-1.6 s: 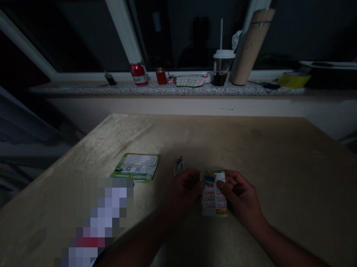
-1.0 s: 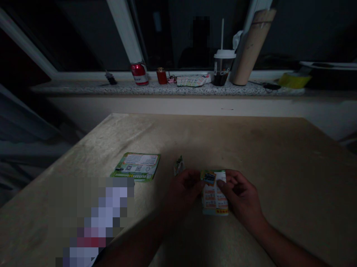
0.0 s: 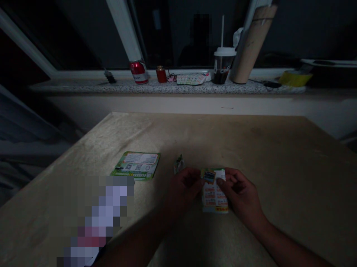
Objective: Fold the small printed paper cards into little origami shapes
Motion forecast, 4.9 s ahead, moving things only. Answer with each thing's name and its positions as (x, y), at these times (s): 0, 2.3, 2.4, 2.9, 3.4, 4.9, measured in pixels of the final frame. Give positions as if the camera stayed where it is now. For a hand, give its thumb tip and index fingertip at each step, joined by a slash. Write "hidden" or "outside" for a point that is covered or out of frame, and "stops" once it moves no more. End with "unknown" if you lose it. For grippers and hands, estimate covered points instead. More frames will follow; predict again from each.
left hand: (205, 180)/(202, 177) (203, 190)/(200, 187) (202, 190)/(200, 186) (203, 189)/(200, 185) (203, 189)/(201, 185) (209, 200)/(210, 199)
right hand: (218, 179)/(220, 175) (226, 204)/(220, 197) (225, 208)/(215, 200) (222, 197)/(214, 197) (217, 191)/(225, 194) (211, 175)/(227, 186)

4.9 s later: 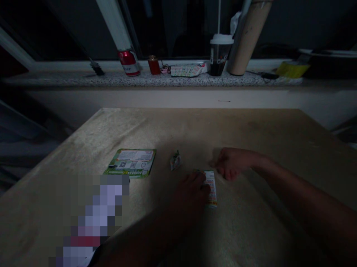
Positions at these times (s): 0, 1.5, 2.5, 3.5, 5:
white printed paper card with yellow stripe: (210, 188) (210, 189) (206, 187) (213, 180) (215, 178)
left hand: (207, 194)/(208, 193) (208, 191)/(209, 191) (207, 191)/(204, 182) (190, 172)/(190, 175) (203, 180)/(201, 187)
right hand: (208, 170)/(224, 180) (222, 184)/(214, 177) (220, 185)/(218, 183) (222, 186)/(221, 188) (230, 173)/(229, 159)

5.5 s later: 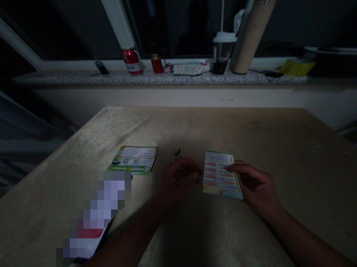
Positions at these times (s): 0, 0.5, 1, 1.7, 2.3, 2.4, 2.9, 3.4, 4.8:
white printed paper card with yellow stripe: (220, 174) (218, 175) (219, 173) (218, 175) (220, 181) (219, 186) (216, 187) stops
left hand: (199, 175)/(198, 172) (203, 181)/(204, 178) (205, 181)/(206, 184) (203, 179)/(203, 184) (207, 185)/(207, 164) (211, 191)/(214, 171) (212, 189)/(213, 185) (213, 185)/(214, 185) (209, 183)/(211, 185)
right hand: (229, 182)/(227, 172) (230, 188)/(226, 178) (229, 180)/(229, 189) (226, 178)/(227, 190) (227, 178)/(227, 184) (223, 181)/(222, 185) (219, 182)/(219, 194) (224, 189)/(221, 183) (225, 185)/(221, 184)

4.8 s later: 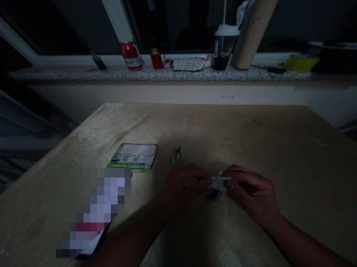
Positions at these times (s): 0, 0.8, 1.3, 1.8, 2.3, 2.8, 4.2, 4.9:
left hand: (210, 181)/(212, 182) (207, 179)/(208, 183) (204, 176)/(204, 180) (203, 175)/(203, 178) (210, 178)/(210, 184) (208, 176)/(208, 181) (208, 181)/(206, 184) (210, 186)/(208, 183)
right hand: (226, 182)/(222, 182) (223, 180)/(222, 181) (221, 177)/(221, 180) (220, 176)/(222, 182) (216, 178)/(219, 183) (216, 179)/(212, 179) (217, 188)/(213, 181) (219, 211)/(213, 180)

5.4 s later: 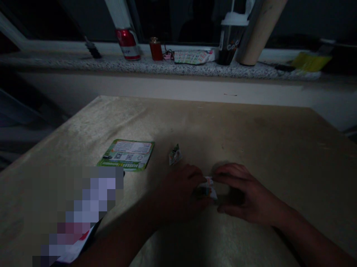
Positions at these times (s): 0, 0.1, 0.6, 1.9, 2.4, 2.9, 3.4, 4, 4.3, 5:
white printed paper card with yellow stripe: (209, 188) (209, 187) (216, 185) (216, 187) (217, 188) (218, 187) (215, 190) (220, 196) (220, 195) (219, 191)
left hand: (210, 202)/(209, 186) (210, 198)/(210, 188) (207, 185)/(208, 185) (194, 172)/(195, 174) (211, 188)/(213, 190) (209, 188)/(211, 190) (208, 186)/(209, 188) (215, 193)/(220, 192) (213, 192)/(217, 190) (211, 190)/(211, 185)
right hand: (219, 204)/(211, 181) (219, 197)/(212, 184) (225, 189)/(221, 187) (232, 192)/(229, 196) (226, 189)/(225, 188) (226, 185)/(224, 187) (224, 188)/(222, 188) (225, 186)/(224, 186) (229, 186)/(227, 184) (231, 186)/(229, 185)

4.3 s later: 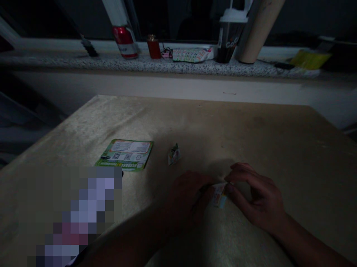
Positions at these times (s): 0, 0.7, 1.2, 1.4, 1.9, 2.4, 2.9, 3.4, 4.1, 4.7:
white printed paper card with yellow stripe: (219, 194) (219, 190) (219, 190) (219, 193) (218, 193) (219, 199) (219, 204) (219, 202) (216, 198) (216, 191)
left hand: (213, 191)/(216, 190) (211, 189)/(211, 185) (213, 188)/(214, 190) (215, 190)/(215, 192) (211, 188)/(211, 187) (209, 188)/(210, 190) (208, 189)/(210, 192) (208, 189)/(209, 188) (207, 188)/(207, 186) (207, 186)/(206, 185)
right hand: (229, 185)/(227, 183) (231, 185)/(229, 184) (232, 189)/(230, 188) (233, 190)/(229, 191) (231, 187)/(228, 188) (229, 185)/(229, 190) (224, 188)/(225, 188) (225, 189)/(225, 190) (226, 187)/(226, 191) (225, 185)/(227, 186)

